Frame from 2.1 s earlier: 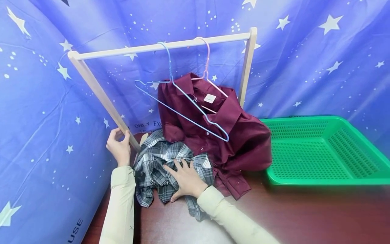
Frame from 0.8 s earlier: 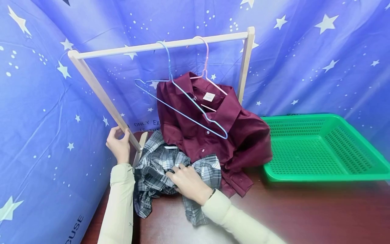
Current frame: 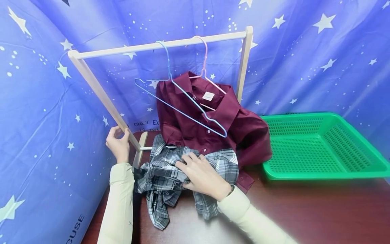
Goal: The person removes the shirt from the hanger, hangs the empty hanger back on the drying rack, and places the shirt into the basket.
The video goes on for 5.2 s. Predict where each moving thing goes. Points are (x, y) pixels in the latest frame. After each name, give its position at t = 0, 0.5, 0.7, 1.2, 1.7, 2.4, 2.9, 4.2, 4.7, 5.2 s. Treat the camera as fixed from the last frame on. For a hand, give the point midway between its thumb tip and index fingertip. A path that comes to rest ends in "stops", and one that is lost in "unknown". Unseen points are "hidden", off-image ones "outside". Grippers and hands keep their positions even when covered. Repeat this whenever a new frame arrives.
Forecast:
gray plaid shirt: (183, 176) (191, 176) (196, 176) (205, 176) (215, 176) (236, 171) (253, 164) (289, 153) (297, 142) (286, 147)
right hand: (184, 176) (193, 176) (198, 175) (210, 175) (225, 171) (255, 161) (274, 156) (330, 140) (344, 119) (330, 130)

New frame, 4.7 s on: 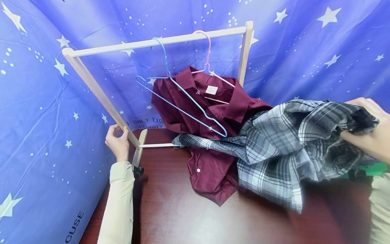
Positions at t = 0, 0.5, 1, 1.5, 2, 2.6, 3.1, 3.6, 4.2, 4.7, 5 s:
gray plaid shirt: (299, 142) (287, 146) (281, 149) (282, 151) (282, 151) (289, 147) (288, 148) (289, 149) (302, 140) (301, 143) (294, 149)
right hand: (347, 118) (333, 129) (320, 142) (312, 126) (271, 160) (265, 168) (265, 164) (274, 152) (341, 117) (341, 126) (328, 144)

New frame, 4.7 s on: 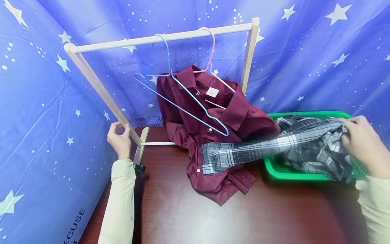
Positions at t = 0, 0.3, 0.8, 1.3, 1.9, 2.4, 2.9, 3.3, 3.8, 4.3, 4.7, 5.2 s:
gray plaid shirt: (306, 144) (299, 150) (299, 150) (305, 145) (302, 150) (304, 152) (303, 151) (303, 150) (306, 149) stops
right hand: (348, 127) (334, 146) (328, 139) (274, 150) (243, 165) (252, 163) (281, 154) (308, 139) (324, 137) (328, 138) (318, 137) (309, 153)

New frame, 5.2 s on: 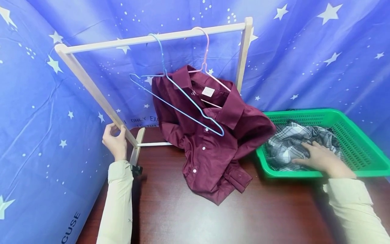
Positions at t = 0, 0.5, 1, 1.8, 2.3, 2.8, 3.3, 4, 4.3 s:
maroon shirt: (210, 131) (210, 131) (210, 131) (209, 132) (208, 132) (211, 129) (213, 133) (213, 145) (212, 150)
pink hanger: (204, 73) (204, 73) (204, 73) (205, 74) (204, 74) (207, 67) (212, 75) (218, 95) (219, 106)
right hand: (304, 151) (302, 144) (293, 116) (250, 112) (249, 109) (255, 102) (264, 110) (267, 129) (266, 137)

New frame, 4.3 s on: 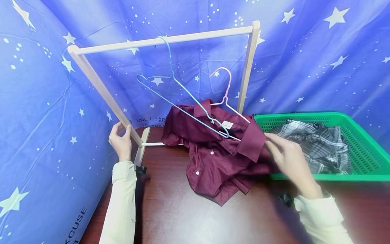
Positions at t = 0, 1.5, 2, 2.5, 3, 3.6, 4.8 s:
maroon shirt: (217, 150) (212, 161) (211, 162) (209, 163) stops
pink hanger: (224, 107) (210, 137) (206, 140) (200, 141) (198, 142) (198, 143) (188, 145)
left hand: (130, 123) (195, 136) (199, 140) (203, 140) (201, 140) (200, 141) (188, 140)
right hand: (271, 139) (258, 162) (253, 163) (245, 163) (237, 160) (227, 160) (239, 180)

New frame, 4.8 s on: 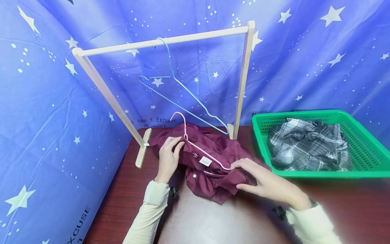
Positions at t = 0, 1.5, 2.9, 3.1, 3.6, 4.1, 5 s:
pink hanger: (189, 145) (181, 147) (184, 147) (182, 147) (184, 147) (187, 148) (195, 147)
left hand: (188, 140) (181, 138) (183, 136) (181, 136) (183, 136) (188, 136) (192, 140)
right hand: (239, 178) (243, 181) (243, 187) (243, 189) (235, 177) (226, 174) (238, 167)

